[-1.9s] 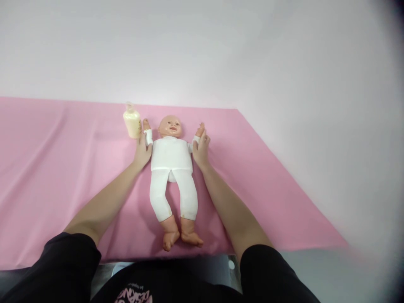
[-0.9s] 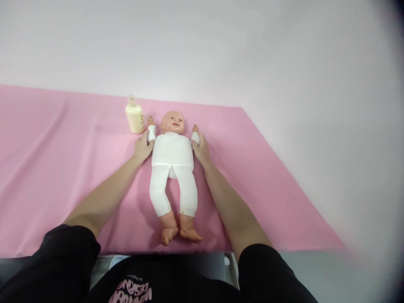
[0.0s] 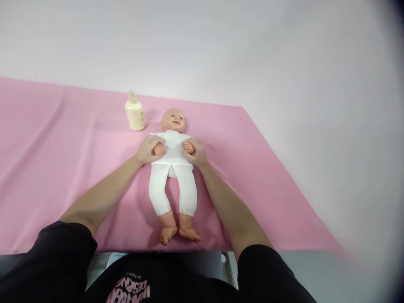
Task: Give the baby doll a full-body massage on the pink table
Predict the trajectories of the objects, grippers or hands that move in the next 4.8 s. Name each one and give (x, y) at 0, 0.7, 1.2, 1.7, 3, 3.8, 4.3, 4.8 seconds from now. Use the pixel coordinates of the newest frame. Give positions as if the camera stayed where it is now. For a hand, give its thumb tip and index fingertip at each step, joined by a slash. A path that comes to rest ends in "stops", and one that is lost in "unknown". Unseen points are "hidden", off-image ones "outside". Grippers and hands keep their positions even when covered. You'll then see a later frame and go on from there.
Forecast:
left hand: (164, 152)/(163, 146) (164, 152)/(163, 146) (165, 151)/(163, 144) (156, 137)/(145, 122) (160, 139)/(148, 121) (157, 137)/(150, 123) (157, 138)/(151, 127) (155, 139)/(151, 129)
right hand: (183, 150)/(183, 145) (182, 150)/(183, 145) (181, 150)/(183, 143) (197, 136)/(208, 127) (193, 140)/(204, 127) (198, 136)/(205, 133) (196, 137)/(205, 128) (196, 137)/(201, 132)

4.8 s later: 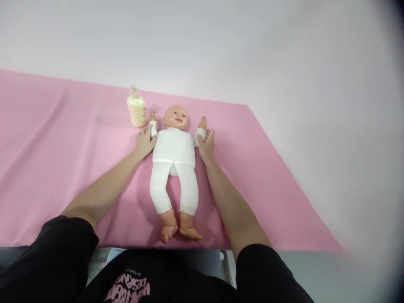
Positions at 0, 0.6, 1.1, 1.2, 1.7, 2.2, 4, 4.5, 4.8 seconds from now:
left hand: (157, 136)/(153, 125) (157, 136)/(152, 125) (166, 149)/(164, 137) (166, 152)/(165, 138) (168, 153)/(162, 142) (160, 135)/(153, 122) (155, 135)/(152, 126) (155, 134)/(152, 129) (154, 134)/(152, 129)
right hand: (198, 135)/(204, 130) (196, 137)/(200, 129) (190, 141)/(199, 127) (187, 147)/(192, 131) (185, 151)/(184, 139) unknown

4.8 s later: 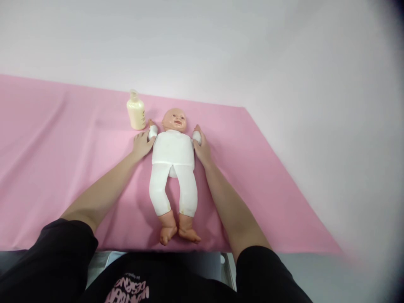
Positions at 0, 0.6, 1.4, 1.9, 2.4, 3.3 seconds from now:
left hand: (154, 137)/(151, 132) (157, 137)/(149, 124) (168, 154)/(164, 148) (168, 153)/(165, 146) (158, 137)/(148, 120) (153, 139)/(151, 124)
right hand: (190, 137)/(195, 127) (195, 138)/(203, 127) (181, 155)/(179, 145) (181, 155)/(180, 143) (194, 139)/(200, 125) (192, 141)/(199, 129)

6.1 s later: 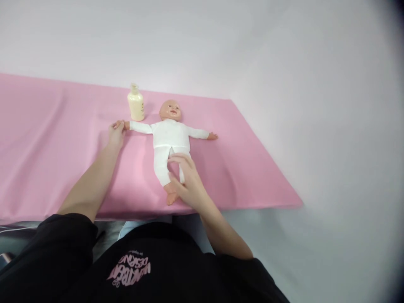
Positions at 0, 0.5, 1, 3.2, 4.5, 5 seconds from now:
right hand: (167, 175)/(167, 161) (181, 188)/(193, 167) (194, 182)/(183, 188) (209, 169)/(193, 174) (201, 181)/(186, 186) unknown

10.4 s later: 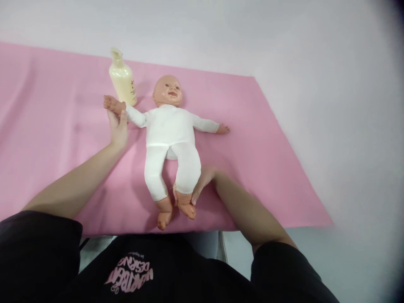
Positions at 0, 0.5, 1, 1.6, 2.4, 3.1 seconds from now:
left hand: (124, 113)/(112, 97) (134, 119)/(132, 105) (146, 130)/(149, 115) (156, 137)/(163, 132) (156, 137)/(163, 132) (120, 108)/(117, 101)
right hand: (199, 206)/(179, 203) (201, 203)/(183, 204) (204, 153)/(191, 166) (190, 140)/(184, 154) (186, 142)/(180, 154) (203, 193)/(184, 193)

